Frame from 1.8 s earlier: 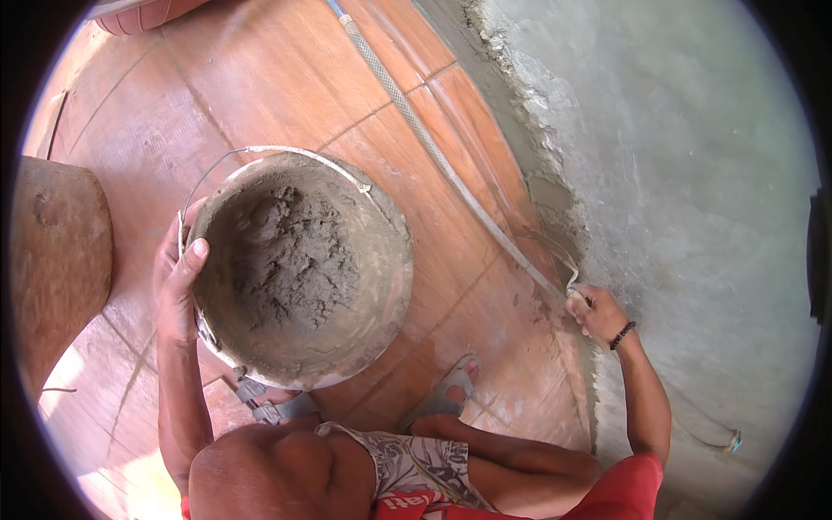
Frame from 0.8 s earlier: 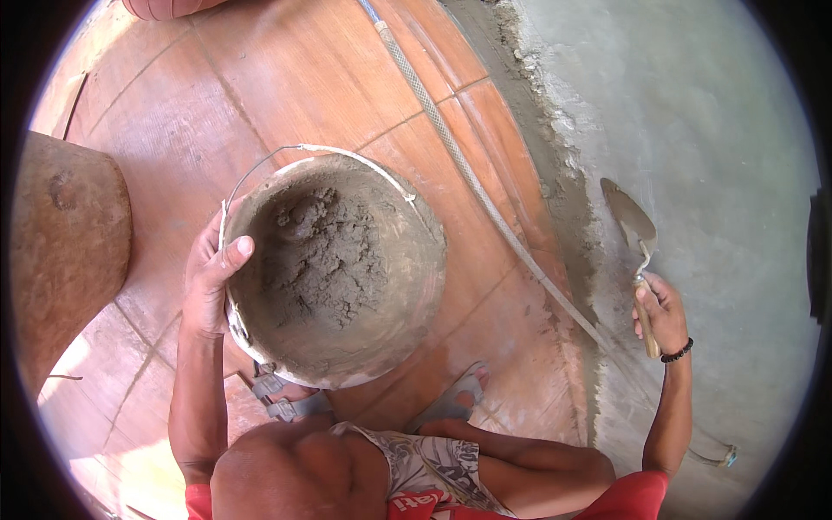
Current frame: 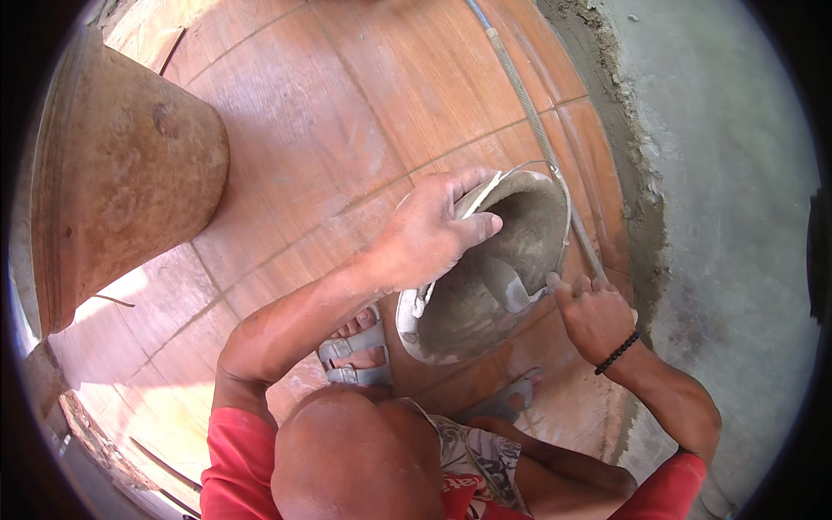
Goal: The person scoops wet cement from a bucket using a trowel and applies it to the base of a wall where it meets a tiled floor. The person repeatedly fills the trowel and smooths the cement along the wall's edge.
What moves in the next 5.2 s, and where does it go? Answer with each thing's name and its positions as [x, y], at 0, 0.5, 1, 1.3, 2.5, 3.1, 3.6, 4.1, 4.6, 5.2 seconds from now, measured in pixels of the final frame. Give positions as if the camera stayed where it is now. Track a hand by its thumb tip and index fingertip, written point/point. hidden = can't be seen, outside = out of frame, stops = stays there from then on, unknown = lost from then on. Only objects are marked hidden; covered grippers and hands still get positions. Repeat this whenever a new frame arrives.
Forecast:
small bucket of wet cement: [485, 266] [486, 266] [489, 247] [451, 248] [451, 245] [449, 242] [452, 241] [452, 245] [441, 247] [449, 250]
metal trowel with wooden handle: [519, 291] [473, 305] [478, 320] [583, 282] [647, 288] [699, 261] [659, 261] [643, 288] [690, 272] [707, 262]
left hand: [499, 223]/[506, 193] [493, 225]/[498, 188] [471, 195]/[465, 171] [387, 199]/[384, 169] [390, 194]/[382, 167] [391, 192]/[388, 165] [396, 189]/[393, 163] [392, 191]/[384, 162] [381, 191]/[373, 156] [389, 192]/[394, 156]
right hand: [572, 305]/[561, 277] [536, 315]/[522, 287] [517, 356]/[512, 326] [577, 336]/[584, 318] [642, 329]/[648, 316] [690, 307]/[687, 299] [656, 295]/[651, 294] [644, 324]/[648, 319] [673, 318]/[671, 314] [690, 306]/[686, 300]

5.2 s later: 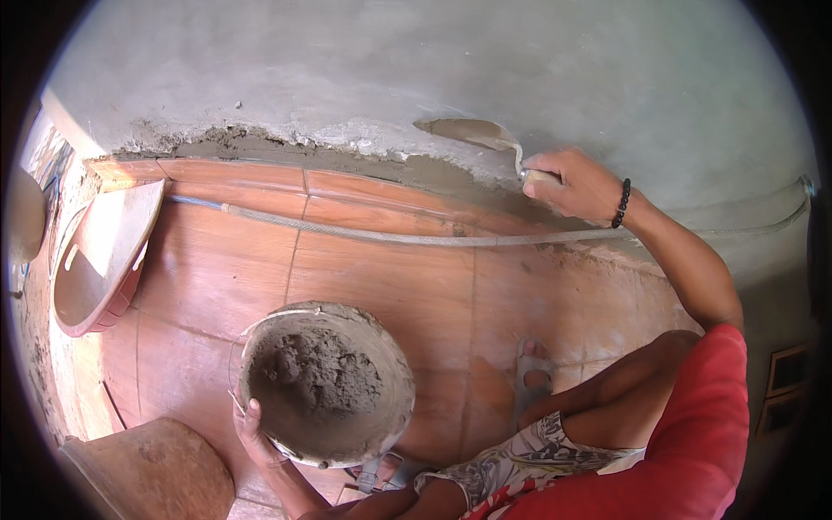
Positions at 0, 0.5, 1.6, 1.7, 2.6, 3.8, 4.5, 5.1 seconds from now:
small bucket of wet cement: [326, 383] [252, 365] [250, 364] [248, 365] [251, 366] stops
metal trowel with wooden handle: [497, 140] [356, 320] [296, 369] [302, 376] [420, 229] [440, 188] [455, 184] [494, 209]
left hand: [253, 401]/[245, 371] [218, 377]/[202, 343] [206, 368]/[196, 342] [202, 372]/[195, 347] [188, 401]/[184, 378] stops
right hand: [527, 190]/[524, 185] [429, 288]/[399, 275] [348, 356]/[320, 339] [354, 365]/[329, 349] [461, 276]/[456, 255] [467, 220]/[466, 212] [486, 209]/[485, 210] [523, 231]/[523, 226]

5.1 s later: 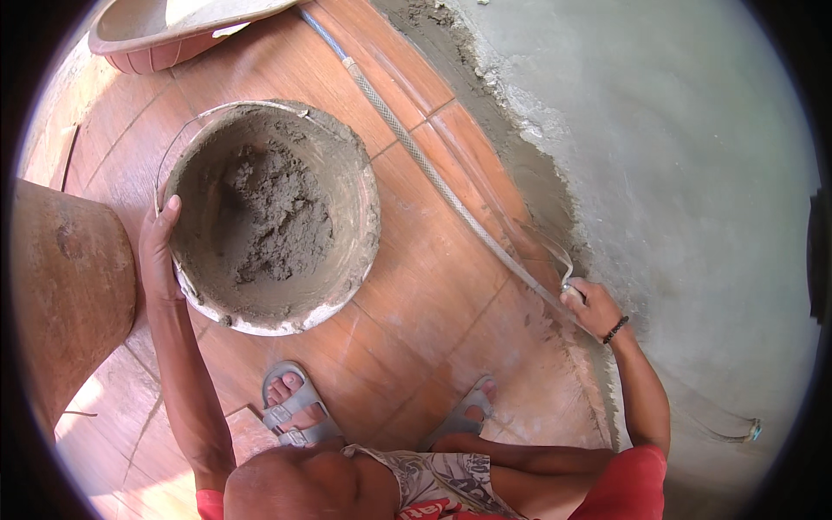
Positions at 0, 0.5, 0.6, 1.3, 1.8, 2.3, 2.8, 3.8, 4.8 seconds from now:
small bucket of wet cement: [272, 217] [258, 220] [259, 219] [282, 215] [302, 234] [310, 216] [289, 206] [277, 215] [267, 219]
metal trowel with wooden handle: [560, 257] [587, 245] [536, 240] [532, 242] [365, 216] [327, 258] [352, 254] [556, 183] [574, 162]
left hand: [171, 197]/[181, 173] [165, 203]/[174, 179] [168, 203]/[178, 177] [203, 188]/[210, 157] [282, 197]/[289, 160] [269, 181]/[274, 149] [208, 166]/[228, 147] [181, 197]/[187, 177] [182, 195]/[190, 176]
right hand: [570, 290]/[569, 287] [582, 282]/[578, 276] [550, 276]/[549, 266] [572, 296]/[566, 259] [446, 206]/[426, 181] [392, 282]/[378, 252] [391, 309]/[387, 274] [561, 219]/[556, 210] [575, 203]/[569, 199]

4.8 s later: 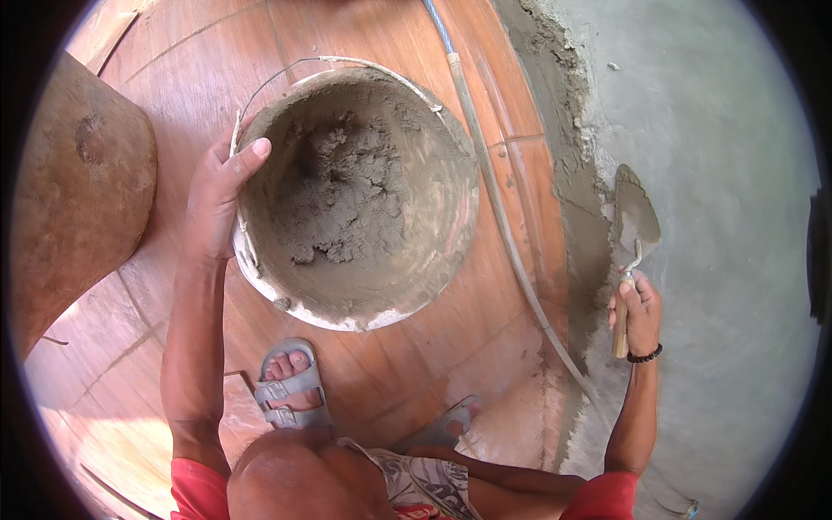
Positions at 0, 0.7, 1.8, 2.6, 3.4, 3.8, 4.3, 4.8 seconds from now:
small bucket of wet cement: [355, 199] [355, 199] [370, 197] [321, 115] [333, 110] [283, 126] [263, 148] [253, 152]
metal trowel with wooden handle: [634, 244] [611, 287] [667, 257] [440, 138] [352, 201] [415, 175] [508, 225] [578, 211]
left hand: [266, 137]/[270, 112] [267, 136]/[279, 110] [270, 141]/[282, 106] [319, 55]/[339, 27] [295, 70]/[296, 42] [170, 115]/[186, 99] [153, 169]/[161, 150] [145, 160]/[153, 147]
right hand: [622, 281]/[616, 273] [605, 318]/[601, 313] [657, 302]/[650, 296] [528, 147]/[524, 137] [427, 235]/[411, 204] [465, 234]/[456, 194] [523, 286]/[525, 261] [580, 253]/[571, 241]

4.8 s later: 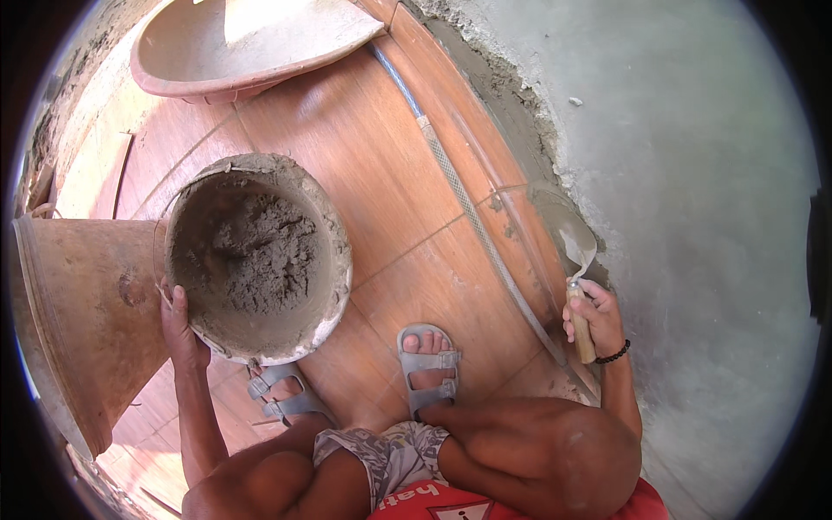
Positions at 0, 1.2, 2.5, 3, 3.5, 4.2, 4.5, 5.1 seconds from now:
metal trowel with wooden handle: [575, 253] [608, 250] [403, 237] [309, 217] [313, 275] [496, 245] [500, 246] [589, 227]
left hand: [177, 285]/[181, 265] [178, 284]/[181, 265] [213, 237]/[222, 204] [222, 216]/[236, 189] [207, 223]/[221, 195] [168, 261]/[190, 233] [167, 263]/[188, 239] [175, 258]/[188, 238]
right hand: [575, 300]/[570, 285] [610, 294]/[604, 276] [499, 247]/[463, 208] [377, 193]/[348, 171] [379, 287]/[356, 256] [499, 310]/[508, 281] [508, 317]/[508, 291] [587, 269]/[582, 250]

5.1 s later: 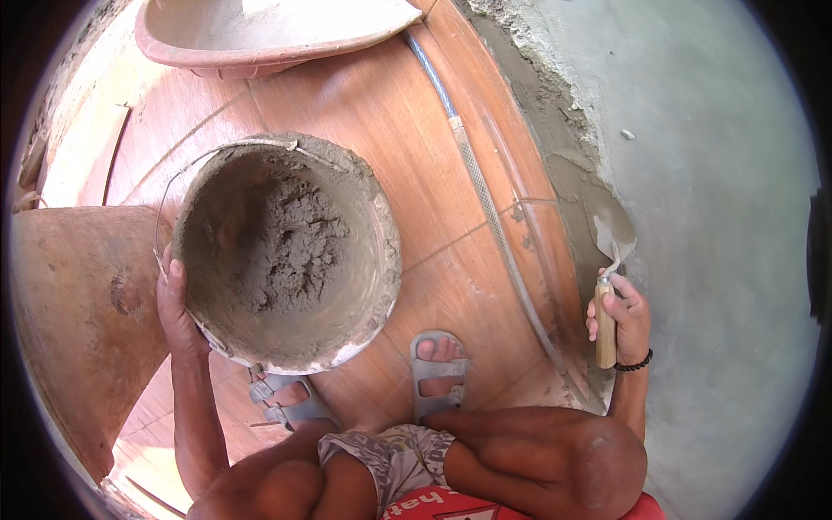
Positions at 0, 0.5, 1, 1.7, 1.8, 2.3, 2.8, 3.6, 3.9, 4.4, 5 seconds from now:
metal trowel with wooden handle: [611, 251] [597, 237] [636, 251] [591, 286] [570, 255] [647, 240] [671, 258] [543, 267] [516, 244] [465, 200] [503, 201]
broken pink plastic basin: [266, 31] [266, 31] [266, 31] [266, 31] [266, 31] [266, 31] [266, 31] [93, 111] [99, 119] stops
large stained beige bucket: [85, 312] [85, 312] [85, 312] [85, 312] [85, 312] [85, 312] [85, 312] [85, 312] [85, 312] [46, 359] hidden
left hand: [173, 260]/[187, 233] [176, 260]/[188, 229] [177, 261]/[187, 233] [176, 255]/[188, 230] [179, 250]/[192, 225] [174, 257]/[193, 229] [170, 130]/[142, 85] [95, 127]/[66, 137] unknown
right hand: [607, 292]/[600, 271] [588, 281]/[584, 263] [614, 306]/[610, 281] [580, 330]/[577, 313] [563, 297]/[562, 282] [628, 300]/[620, 279] [650, 318]/[641, 294] [543, 326]/[530, 307] [516, 303]/[503, 289] [487, 271]/[469, 248] [514, 272]/[500, 242]

